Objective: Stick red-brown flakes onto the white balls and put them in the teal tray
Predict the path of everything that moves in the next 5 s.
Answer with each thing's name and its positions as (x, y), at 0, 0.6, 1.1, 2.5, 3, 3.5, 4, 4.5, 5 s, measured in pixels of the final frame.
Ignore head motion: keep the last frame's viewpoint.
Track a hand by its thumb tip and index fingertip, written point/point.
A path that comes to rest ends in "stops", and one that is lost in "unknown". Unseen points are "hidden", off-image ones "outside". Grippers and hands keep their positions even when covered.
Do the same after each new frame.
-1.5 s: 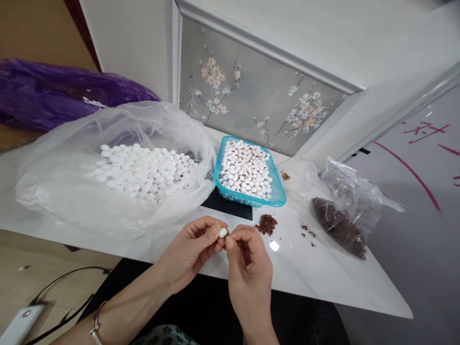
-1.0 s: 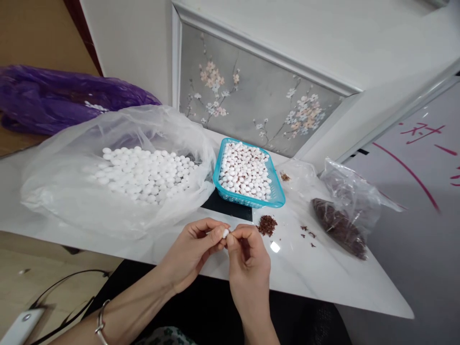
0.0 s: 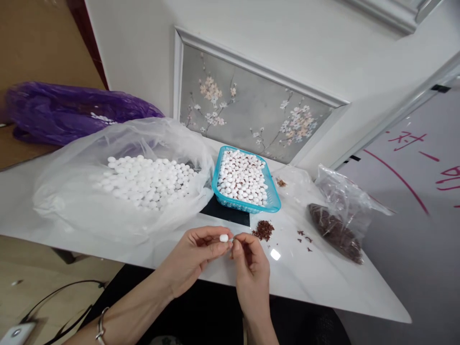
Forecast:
white ball: hidden hidden hidden hidden hidden hidden (175, 192) (185, 211) (197, 221)
left hand: (228, 246)/(229, 235) (228, 245)/(226, 240) (229, 239)/(229, 233) (186, 225)/(203, 212) (150, 183)/(165, 185) (157, 189)/(171, 191) (173, 192)/(180, 187) (182, 212)/(188, 203) (200, 214)/(201, 221)
right hand: (237, 242)/(233, 243) (234, 247)/(230, 246) (261, 241)/(256, 242) (257, 245)/(255, 247) (256, 245)/(254, 246) (256, 246)/(255, 247) (256, 247)/(255, 245) (263, 246)/(262, 244) (264, 245)/(261, 244)

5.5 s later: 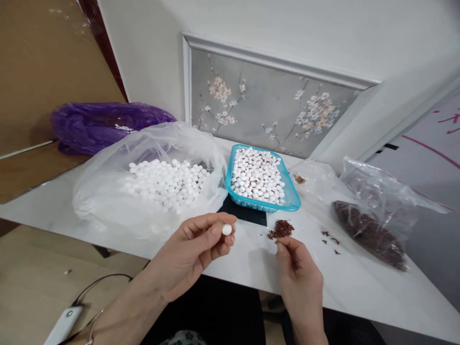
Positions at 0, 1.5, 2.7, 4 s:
white ball: (226, 230) (231, 238) (230, 244) (227, 236)
left hand: (225, 225)/(233, 222) (229, 237)/(229, 234) (230, 244)/(231, 242) (232, 244)/(231, 234)
right hand: (281, 247)/(277, 244) (241, 245)/(239, 252) (237, 246)/(243, 246) (243, 252)/(238, 256)

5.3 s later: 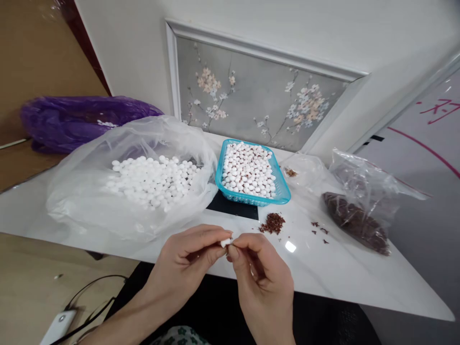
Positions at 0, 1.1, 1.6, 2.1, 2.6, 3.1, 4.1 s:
white ball: (226, 242) (219, 237) (219, 238) (226, 242) (225, 238) (227, 229) hidden
left hand: (222, 248)/(235, 240) (218, 243)/(226, 235) (215, 245)/(221, 227) (226, 241)/(228, 236) (228, 237)/(226, 231) (224, 229)/(226, 221) unknown
right hand: (234, 251)/(232, 252) (232, 243)/(228, 246) (253, 250)/(250, 247) (253, 245)/(247, 246) (254, 242)/(248, 245) (252, 239)/(247, 241) (244, 249)/(239, 253)

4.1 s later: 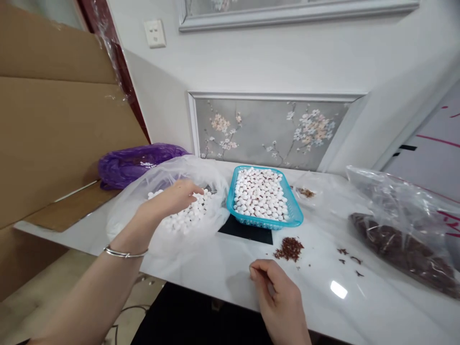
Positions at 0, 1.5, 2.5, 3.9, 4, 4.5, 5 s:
right hand: (256, 271)/(252, 276) (287, 246)/(286, 245) (239, 259)/(238, 263) (245, 257)/(247, 254) (252, 255)/(251, 257) (254, 257)/(251, 264) (253, 259)/(251, 265)

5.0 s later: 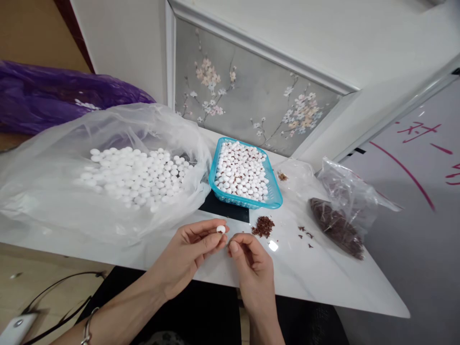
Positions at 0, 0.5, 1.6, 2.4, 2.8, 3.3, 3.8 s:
left hand: (223, 236)/(225, 227) (225, 241)/(224, 238) (180, 188)/(191, 189) (234, 231)/(236, 234) (224, 230)/(228, 232) (225, 233)/(229, 231) (227, 233)/(229, 230)
right hand: (233, 243)/(230, 249) (240, 247)/(235, 252) (270, 231)/(264, 231) (245, 242)/(238, 250) (238, 238)/(233, 247) (239, 240)/(233, 247) (238, 238)/(230, 243)

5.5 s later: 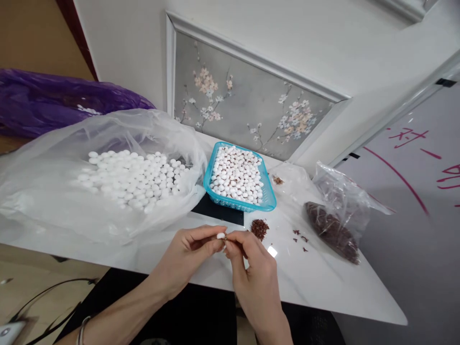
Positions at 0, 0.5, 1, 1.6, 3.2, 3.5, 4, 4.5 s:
white ball: (221, 236) (220, 240) (217, 244) (221, 241) (232, 213) hidden hidden hidden
left hand: (225, 243)/(229, 230) (226, 246)/(229, 239) (223, 246)/(228, 244) (225, 246)/(228, 242) (237, 215)/(237, 211) (252, 177)/(249, 166) (150, 168)/(158, 168) (129, 186)/(130, 192)
right hand: (234, 245)/(225, 242) (233, 247)/(223, 250) (251, 234)/(245, 239) (234, 244)/(227, 252) (270, 246)/(262, 238) (263, 251)/(261, 243) (261, 252)/(257, 244) (261, 249)/(255, 244)

